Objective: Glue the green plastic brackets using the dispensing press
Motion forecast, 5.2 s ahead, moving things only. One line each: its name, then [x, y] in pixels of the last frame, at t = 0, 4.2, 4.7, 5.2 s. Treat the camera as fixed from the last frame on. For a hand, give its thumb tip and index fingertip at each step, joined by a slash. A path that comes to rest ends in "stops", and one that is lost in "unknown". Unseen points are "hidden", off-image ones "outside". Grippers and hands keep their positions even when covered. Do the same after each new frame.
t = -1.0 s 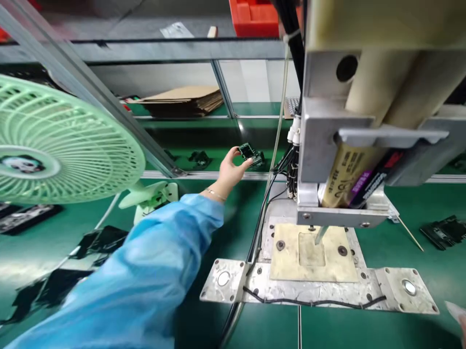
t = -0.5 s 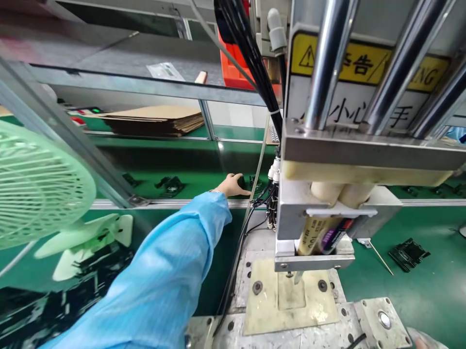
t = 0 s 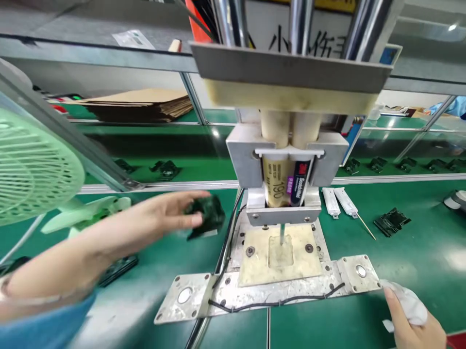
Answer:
white wiping cloth: [405, 303] [382, 271] [387, 272] [386, 272]
right hand: [386, 290]/[388, 290] [361, 260]/[361, 255] [365, 261]/[371, 259] [363, 262]/[369, 260]

